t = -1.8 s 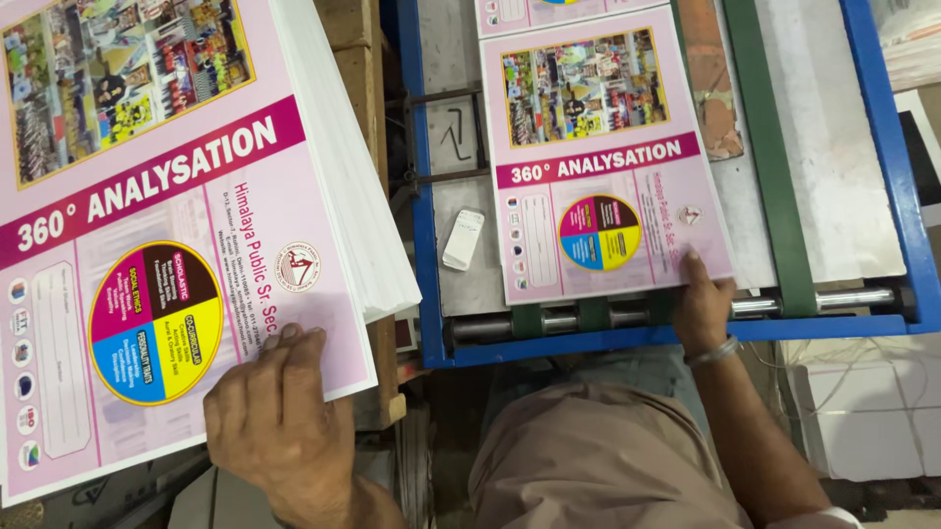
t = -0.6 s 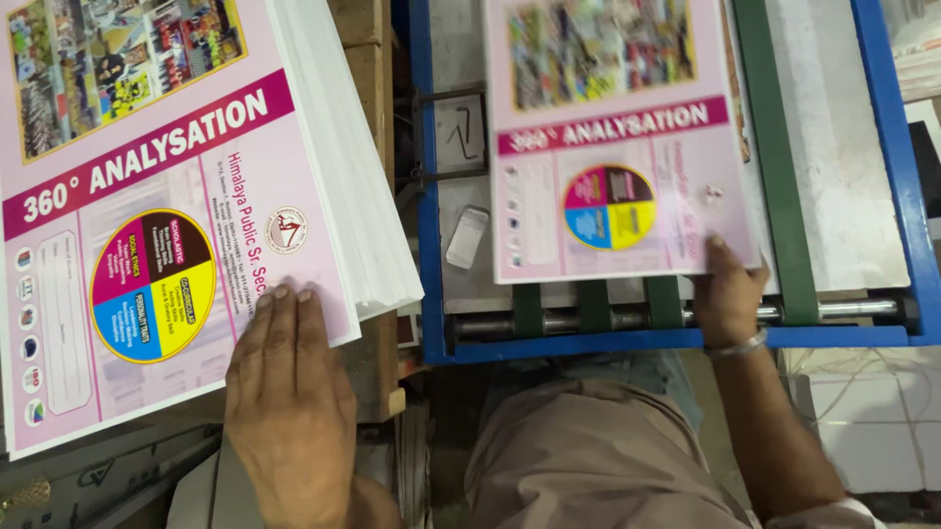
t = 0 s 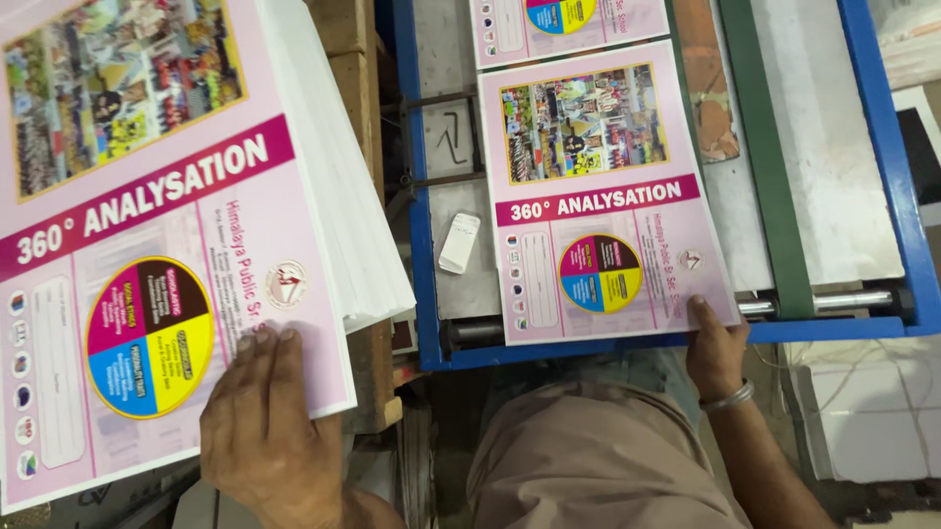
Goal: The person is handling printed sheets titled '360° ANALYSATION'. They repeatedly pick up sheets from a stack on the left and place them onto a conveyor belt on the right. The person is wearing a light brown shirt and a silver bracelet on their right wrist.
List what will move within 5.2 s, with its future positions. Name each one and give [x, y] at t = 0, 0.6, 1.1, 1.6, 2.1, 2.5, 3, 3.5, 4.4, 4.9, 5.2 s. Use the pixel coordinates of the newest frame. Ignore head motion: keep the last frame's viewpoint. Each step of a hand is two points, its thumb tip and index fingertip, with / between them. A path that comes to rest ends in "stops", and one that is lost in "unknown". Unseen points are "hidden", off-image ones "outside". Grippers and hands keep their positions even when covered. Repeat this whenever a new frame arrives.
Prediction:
pink printed sheet: [598, 198] [560, 11] [560, 11] [560, 11] [560, 11] hidden hidden hidden hidden hidden hidden
pink printed sheet: [140, 198] [119, 211] [362, 171] [611, 193] [582, 174] [543, 89] [543, 89] [543, 89] [543, 89] hidden hidden
pink printed sheet: hidden [122, 181] [122, 181] [122, 181] [132, 178] [136, 181] [303, 170] [585, 145] [578, 130] [570, 42] [570, 42]
pink printed sheet: hidden hidden hidden hidden hidden hidden [64, 212] [64, 212] [134, 169] [306, 150] [463, 104]
left hand: [315, 357]/[288, 336] [269, 403]/[241, 352] [513, 410]/[475, 357] [307, 344]/[305, 312] [309, 348]/[298, 316] [305, 385]/[282, 338] [540, 385]/[520, 321] [307, 333]/[296, 289] [295, 367]/[277, 319] [505, 367]/[493, 300] [466, 376]/[426, 336]
right hand: [696, 296]/[697, 283] [619, 278]/[603, 267] [609, 267]/[598, 238] [711, 295]/[713, 282] [690, 275]/[692, 267] [645, 252]/[634, 250] [554, 314]/[527, 272] [699, 240]/[701, 222] [665, 229]/[663, 221] [576, 326]/[542, 273] [632, 227]/[631, 202]

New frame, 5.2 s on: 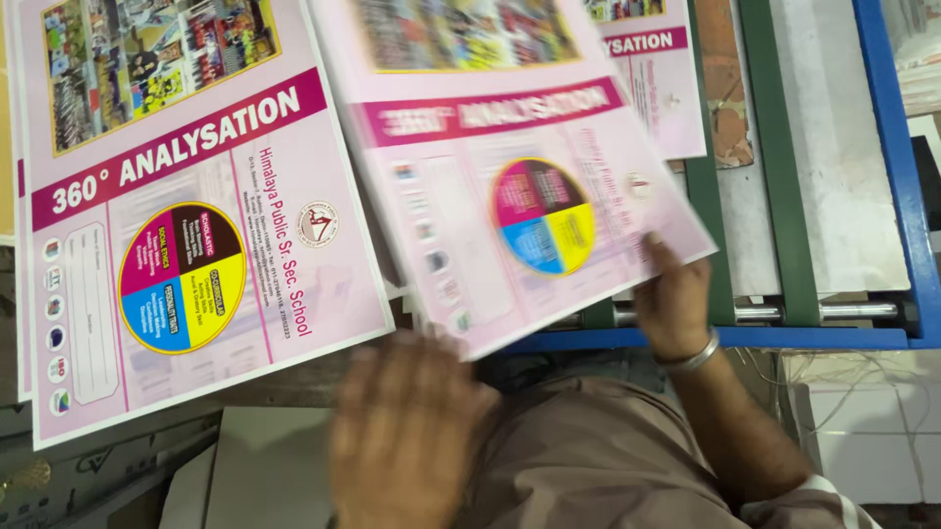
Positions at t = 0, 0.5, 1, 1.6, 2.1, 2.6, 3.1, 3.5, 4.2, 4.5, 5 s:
pink printed sheet: [493, 113] [617, 210] [606, 173] [569, 23] [569, 23] [569, 23] [569, 23] hidden hidden hidden hidden
pink printed sheet: [176, 151] [184, 155] [195, 162] [267, 164] [529, 120] [603, 212] [595, 163] [576, 22] stops
pink printed sheet: hidden hidden hidden [59, 202] [59, 202] [178, 147] [182, 175] [151, 175] [585, 130] [610, 196] [600, 176]
pink printed sheet: hidden hidden hidden hidden hidden hidden hidden [286, 187] [286, 187] [176, 145] [183, 155]
left hand: [485, 380]/[449, 338] [333, 329]/[330, 301] [338, 335]/[328, 304] [457, 360]/[440, 304] [383, 342]/[351, 299] [330, 324]/[320, 290] [335, 348]/[321, 310] [234, 372]/[210, 325] [332, 341]/[313, 297] [315, 326]/[313, 285] [325, 320]/[314, 286]
right hand: [649, 242]/[649, 217] [708, 313]/[717, 292] [686, 274]/[690, 264] [591, 315]/[561, 280] [668, 232]/[670, 214] [702, 321]/[706, 304] [683, 261]/[682, 253] [623, 279]/[610, 268] [692, 235]/[698, 218] [703, 301]/[711, 284] [686, 280]/[691, 270]

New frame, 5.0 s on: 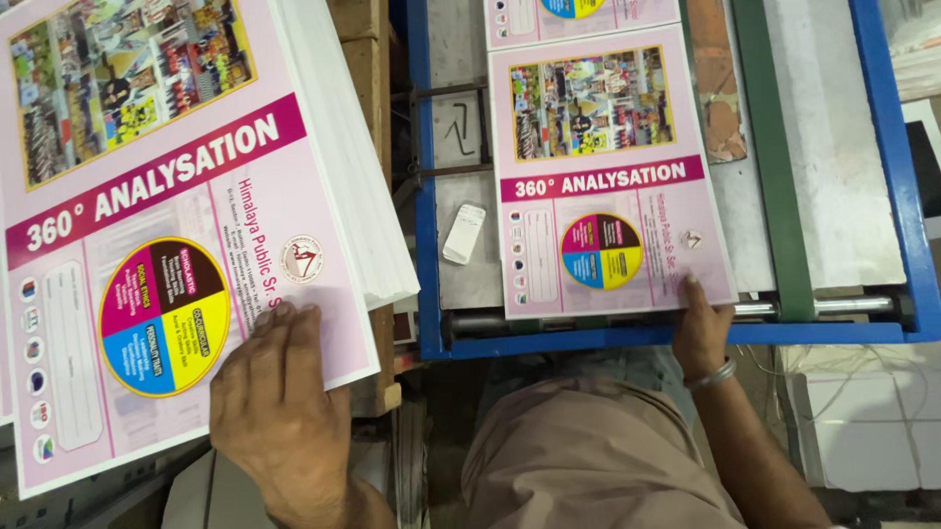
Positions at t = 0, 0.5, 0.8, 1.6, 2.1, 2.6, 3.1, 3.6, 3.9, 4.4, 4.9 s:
pink printed sheet: [601, 178] [599, 96] [599, 96] [599, 96] [599, 96] hidden hidden hidden hidden hidden hidden
pink printed sheet: [156, 182] [154, 189] [337, 177] [603, 173] [601, 125] [589, 35] [589, 35] [589, 35] [589, 35] [589, 35] hidden
pink printed sheet: hidden outside outside [137, 60] [131, 93] [189, 169] [447, 186] [605, 195] [606, 193] [604, 116] [604, 116]
pink printed sheet: hidden hidden hidden hidden hidden [21, 289] [21, 289] [154, 144] [161, 159] [155, 176] [342, 174]
left hand: [320, 345]/[308, 310] [342, 363]/[326, 317] [559, 398]/[535, 329] [283, 275]/[284, 248] [283, 300]/[284, 263] [345, 367]/[327, 324] [437, 379]/[407, 338] [295, 320]/[288, 283] [288, 314]/[280, 280] [291, 364]/[273, 300] [540, 377]/[521, 311]
right hand: [689, 279]/[693, 268] [617, 291]/[596, 270] [587, 298]/[565, 266] [708, 291]/[714, 272] [691, 231]/[695, 224] [615, 295]/[591, 269] [643, 244]/[637, 221] [706, 302]/[704, 292] [692, 293]/[693, 284] [649, 253]/[639, 247] [564, 311]/[541, 267]

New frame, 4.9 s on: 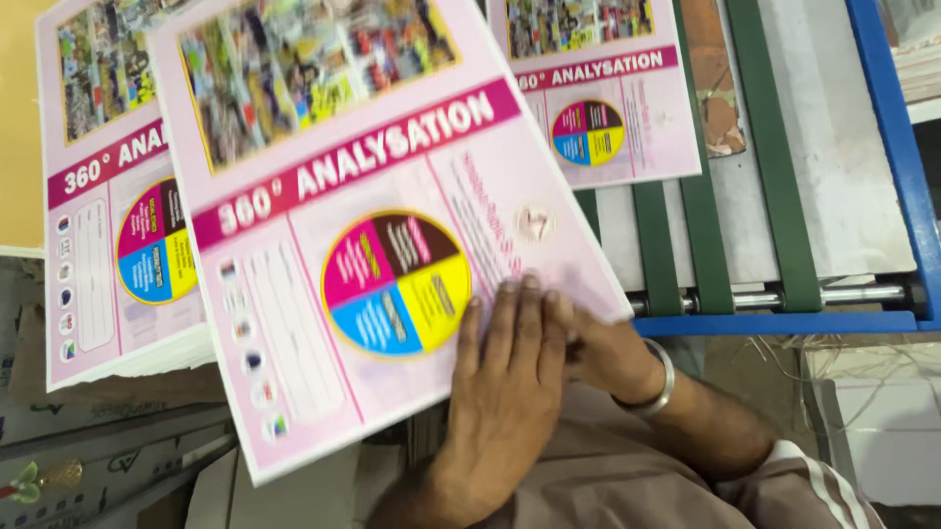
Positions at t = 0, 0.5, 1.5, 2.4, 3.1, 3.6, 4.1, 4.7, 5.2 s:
pink printed sheet: [357, 165] [635, 160] [604, 130] [668, 66] [668, 66] hidden hidden hidden hidden
pink printed sheet: [118, 169] [118, 169] [188, 154] [543, 119] [605, 198] [595, 110] [591, 66] stops
pink printed sheet: hidden hidden hidden [174, 135] [187, 150] [178, 152] [337, 155] [625, 164] [587, 157]
pink printed sheet: hidden hidden hidden hidden hidden hidden [119, 185] [119, 185] [181, 160]
left hand: [546, 365]/[527, 299] [324, 280]/[295, 244] [318, 321]/[309, 293] [372, 311]/[325, 265] [307, 322]/[303, 285] [312, 334]/[303, 286] [480, 352]/[466, 291] [322, 316]/[319, 276] [309, 326]/[300, 286]
right hand: [571, 302]/[549, 261] [723, 259]/[731, 243] [685, 256]/[678, 251] [680, 223]/[682, 203] [707, 300]/[714, 284] [678, 208]/[674, 201] [572, 319]/[547, 267] [709, 273]/[722, 251] [671, 267]/[682, 248]

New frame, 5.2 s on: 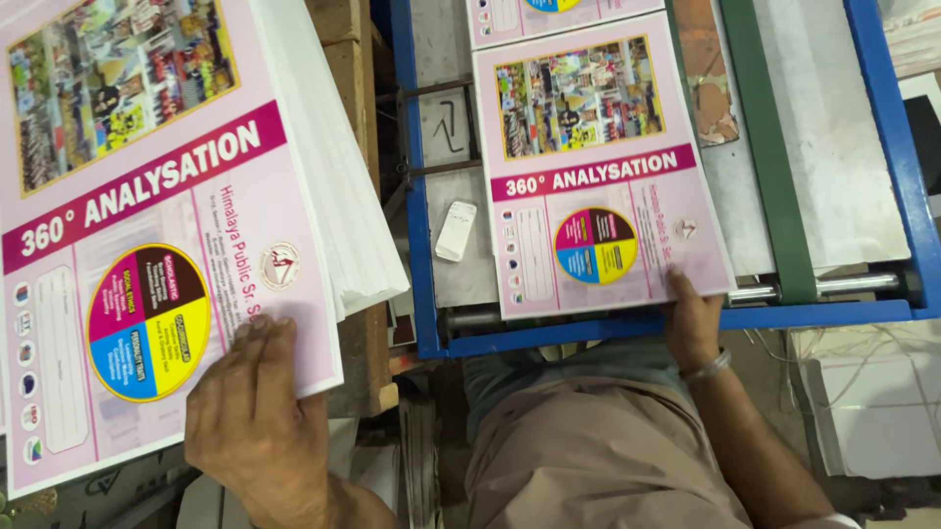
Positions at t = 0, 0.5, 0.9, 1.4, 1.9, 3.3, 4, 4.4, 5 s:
pink printed sheet: [593, 172] [592, 96] [592, 96] [592, 96] [592, 96] hidden hidden hidden hidden
pink printed sheet: [143, 185] [141, 195] [335, 164] [615, 162] [604, 197] hidden [583, 19] hidden hidden
pink printed sheet: hidden [302, 271] [302, 271] [302, 271] [153, 182] [572, 137] [607, 197] [594, 127] [594, 57]
pink printed sheet: hidden hidden hidden hidden hidden [127, 173] [149, 187] [139, 196] [326, 171]
left hand: [294, 358]/[282, 317] [254, 393]/[230, 338] [559, 411]/[527, 343] [299, 349]/[289, 302] [295, 366]/[290, 326] [319, 361]/[295, 313] [293, 376]/[296, 330] [293, 407]/[279, 346] [557, 407]/[535, 349]
right hand: [672, 273]/[683, 253] [631, 271]/[617, 261] [568, 304]/[546, 272] [722, 268]/[725, 247] [709, 298]/[711, 283] [698, 247]/[698, 232] [708, 300]/[707, 288] [675, 233]/[664, 228] [570, 315]/[546, 269]

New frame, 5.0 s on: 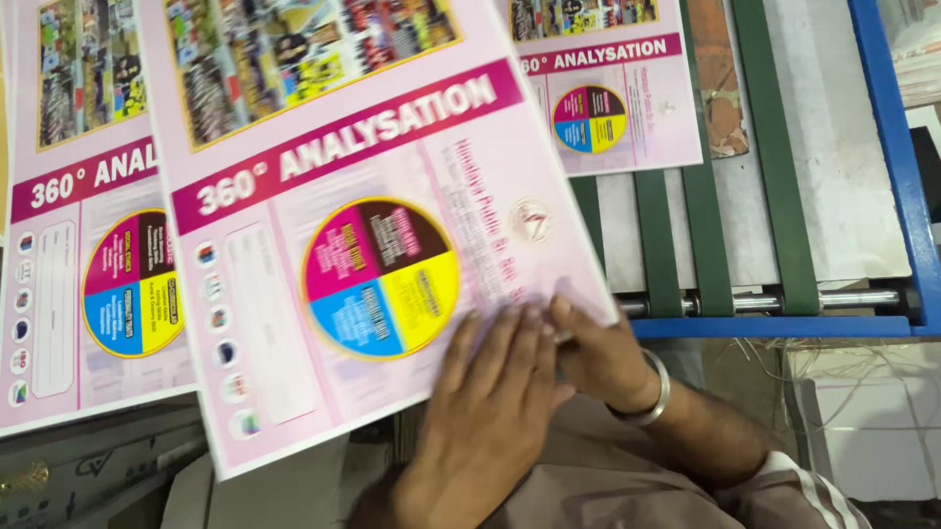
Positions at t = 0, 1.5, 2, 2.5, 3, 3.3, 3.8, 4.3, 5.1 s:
pink printed sheet: [347, 147] [574, 25] [574, 25] [574, 25] [574, 25] [574, 25] hidden hidden hidden
pink printed sheet: [96, 179] [146, 178] [412, 102] [620, 189] [607, 191] [597, 153] [587, 97] stops
pink printed sheet: hidden [277, 205] [277, 205] [172, 164] [189, 166] [170, 185] [337, 170] [599, 140] [601, 176]
pink printed sheet: hidden hidden hidden hidden hidden hidden [99, 222] [99, 222] [184, 171]
left hand: [554, 388]/[535, 330] [187, 363]/[178, 321] [520, 389]/[494, 334] [319, 327]/[318, 300] [328, 323]/[322, 291] [286, 379]/[269, 326] [520, 385]/[511, 320] [336, 326]/[329, 285] [331, 325]/[323, 284]
right hand: [569, 304]/[547, 261] [636, 269]/[624, 260] [594, 261]/[586, 225] [703, 291]/[712, 270] [687, 296]/[696, 282] [658, 267]/[647, 264] [566, 338]/[529, 290] [698, 243]/[706, 229] [689, 274]/[693, 268]

